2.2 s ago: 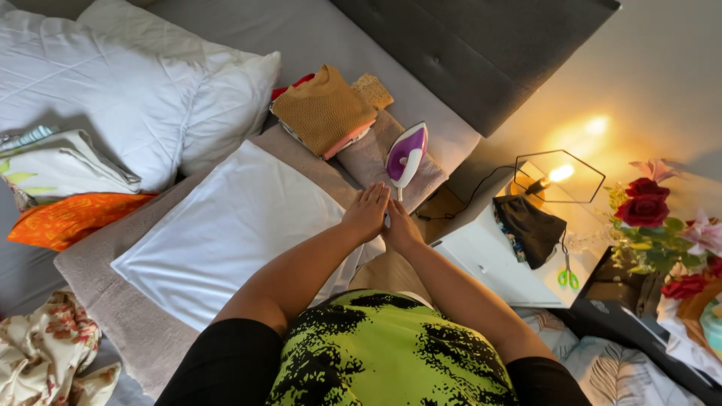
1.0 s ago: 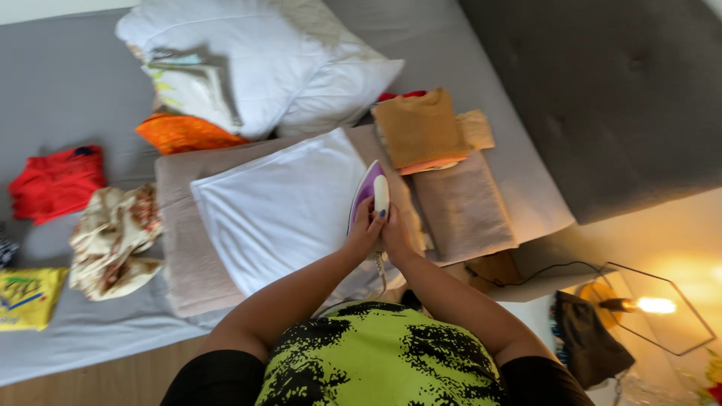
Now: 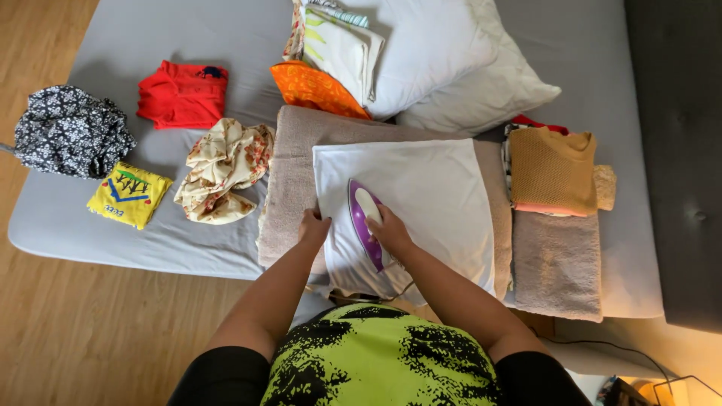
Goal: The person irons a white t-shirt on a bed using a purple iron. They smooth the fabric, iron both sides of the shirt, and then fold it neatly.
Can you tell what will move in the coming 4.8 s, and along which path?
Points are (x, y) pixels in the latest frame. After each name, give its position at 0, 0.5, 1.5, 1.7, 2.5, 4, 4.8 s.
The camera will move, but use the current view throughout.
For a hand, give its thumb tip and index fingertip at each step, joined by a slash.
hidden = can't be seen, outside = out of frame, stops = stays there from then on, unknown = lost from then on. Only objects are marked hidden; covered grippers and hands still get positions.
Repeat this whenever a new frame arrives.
purple and white iron: (368, 223) (330, 211) (311, 187) (311, 185) (363, 200) (397, 203) (443, 207)
left hand: (330, 218)/(317, 214) (325, 197)/(323, 196) (317, 169)/(316, 169) (318, 177)/(318, 178) (361, 211)/(358, 184) (354, 198)/(365, 181) (414, 218)/(416, 195)
right hand: (366, 222)/(373, 210) (333, 213)/(345, 204) (317, 193)/(330, 188) (319, 188)/(333, 186) (366, 197)/(379, 194) (400, 197)/(411, 197) (432, 218)/(447, 194)

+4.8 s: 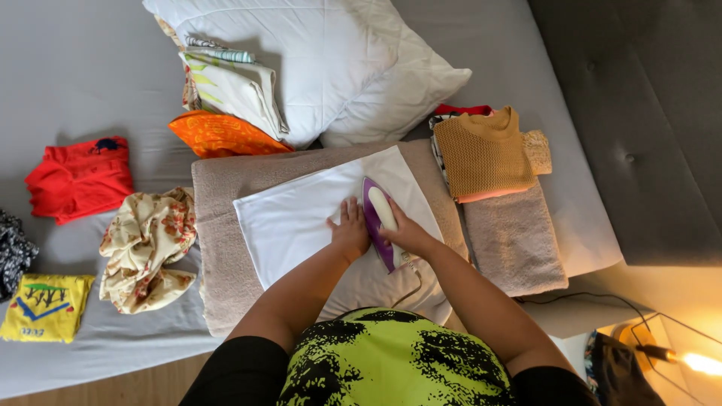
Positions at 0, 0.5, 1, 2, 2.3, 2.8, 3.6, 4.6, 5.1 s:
purple and white iron: (381, 222) (390, 200) (408, 198) (355, 269) (297, 287) (262, 294) (242, 282) (410, 249) (434, 231)
white t-shirt: (333, 226) (333, 226) (333, 226) (333, 226) (333, 226) (336, 237) (351, 238) (339, 234) (339, 234)
left hand: (363, 232)/(359, 207) (369, 242)/(357, 209) (380, 244)/(376, 212) (330, 255)/(324, 224) (276, 251)/(258, 226) (268, 258)/(265, 259) (263, 261)/(263, 261) (372, 259)/(375, 233) (404, 254)/(401, 228)
right hand: (376, 233)/(387, 200) (379, 199)/(375, 175) (397, 198)/(394, 175) (362, 272)/(371, 250) (311, 288)/(323, 265) (285, 299)/(297, 272) (263, 284)/(275, 259) (409, 248)/(422, 235) (424, 231)/(431, 217)

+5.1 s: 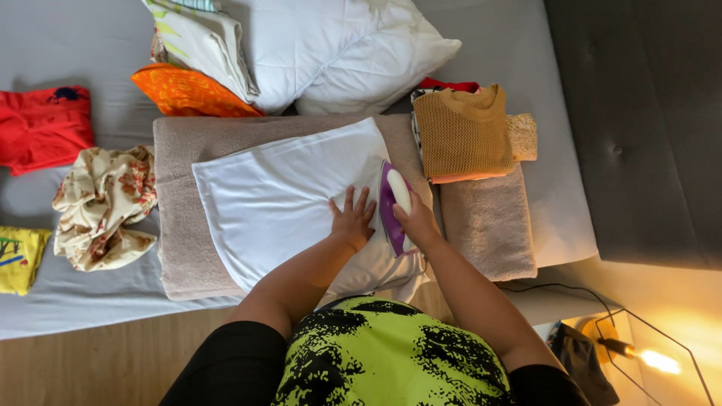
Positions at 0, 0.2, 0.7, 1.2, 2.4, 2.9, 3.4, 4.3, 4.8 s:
purple and white iron: (396, 206) (397, 205) (440, 242) (498, 219) (529, 220) stops
white t-shirt: (305, 209) (305, 209) (305, 209) (305, 209) (355, 247) (371, 255) (376, 172) (320, 198) (314, 196)
left hand: (372, 230)/(372, 203) (369, 232)/(370, 203) (442, 256)/(433, 257) (452, 259)/(458, 242) (353, 237)/(353, 227) (286, 249)/(297, 236) (267, 141)/(277, 121) (308, 251)/(313, 234) (345, 229)/(348, 219)
right hand: (392, 208)/(404, 195) (396, 208)/(408, 195) (448, 245)/(456, 235) (498, 231)/(509, 228) (472, 219)/(489, 203) (444, 249)/(467, 228) (473, 166)/(484, 135) (403, 247)/(406, 240) (422, 203)/(443, 189)

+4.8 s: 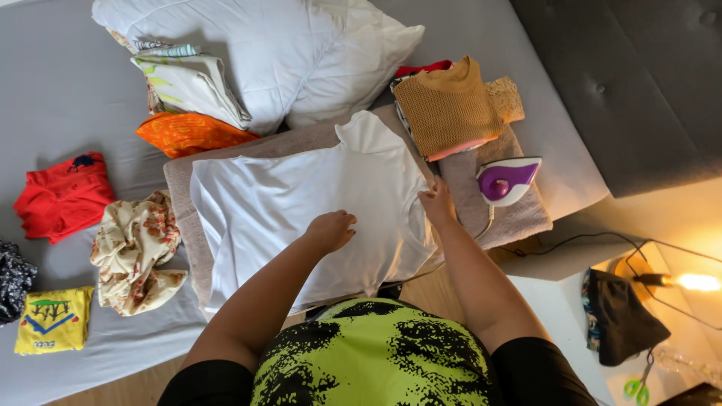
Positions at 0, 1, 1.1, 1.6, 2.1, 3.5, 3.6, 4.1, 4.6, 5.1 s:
white t-shirt: (316, 209) (341, 174) (331, 133) (345, 171) (345, 185) (350, 192) (349, 191) (322, 68) (284, 192) (268, 193)
left hand: (350, 232)/(352, 223) (312, 148)/(316, 127) (290, 103)/(294, 88) (326, 247)/(329, 232) (299, 219)/(302, 213) (308, 230)/(323, 216) (307, 224)/(322, 212) (257, 141)/(237, 84) (303, 272)/(302, 247) (328, 248)/(333, 241)
right hand: (419, 194)/(436, 177) (441, 115)/(449, 97) (453, 78)/(455, 56) (445, 212)/(443, 200) (354, 223)/(346, 210) (364, 218)/(391, 191) (362, 225)/(367, 217) (475, 74)/(477, 50) (395, 219)/(383, 219) (382, 219)/(373, 222)

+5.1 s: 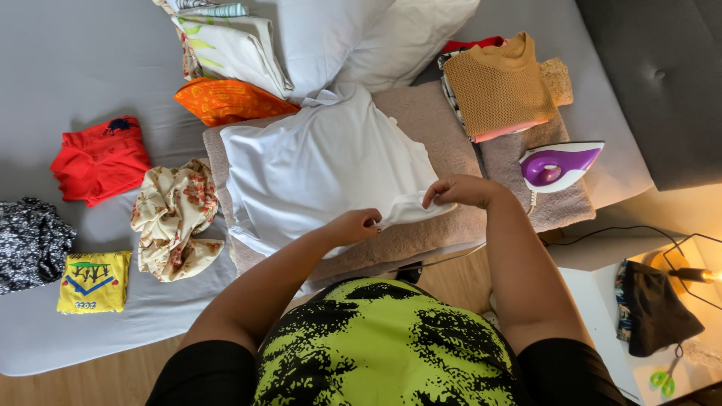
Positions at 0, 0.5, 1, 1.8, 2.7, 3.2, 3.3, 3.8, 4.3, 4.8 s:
white t-shirt: (325, 171) (317, 170) (317, 168) (380, 161) (370, 165) (379, 175) (375, 172) (371, 163) stops
left hand: (376, 230)/(380, 223) (361, 220)/(354, 201) (352, 222)/(352, 220) (404, 211)/(404, 194) (369, 224)/(367, 214) (294, 253)/(302, 247) (292, 250)/(302, 240) (297, 229)/(291, 210) (292, 233)/(276, 222) (282, 241)/(276, 234)
right hand: (437, 204)/(427, 206) (409, 171)/(417, 156) (438, 165)/(441, 163) (489, 156)/(488, 153) (397, 209)/(388, 207) (352, 247)/(344, 236) (344, 250)/(340, 238) (331, 215)/(327, 204) (311, 219)/(304, 204) (297, 217)/(284, 201)

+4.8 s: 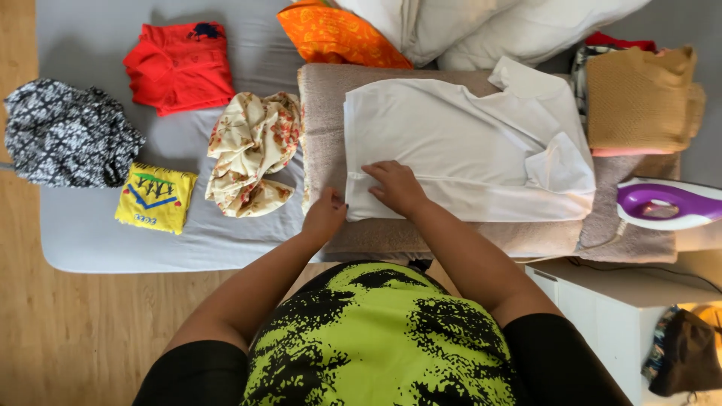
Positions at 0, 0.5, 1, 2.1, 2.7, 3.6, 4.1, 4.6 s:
white t-shirt: (465, 147) (441, 155) (426, 158) (422, 163) (430, 156) (450, 154) (453, 148) (457, 151)
left hand: (346, 208)/(339, 199) (440, 209)/(446, 196) (476, 203)/(470, 194) (444, 137)/(439, 121) (417, 103)/(413, 95) (360, 182)/(359, 175) (345, 208)/(334, 207) (347, 208)/(336, 200)
right hand: (373, 189)/(364, 168) (544, 179)/(541, 168) (541, 155)/(543, 150) (509, 103)/(500, 105) (533, 105)/(533, 83) (440, 208)/(432, 191) (394, 203)/(384, 185) (391, 216)/(379, 188)

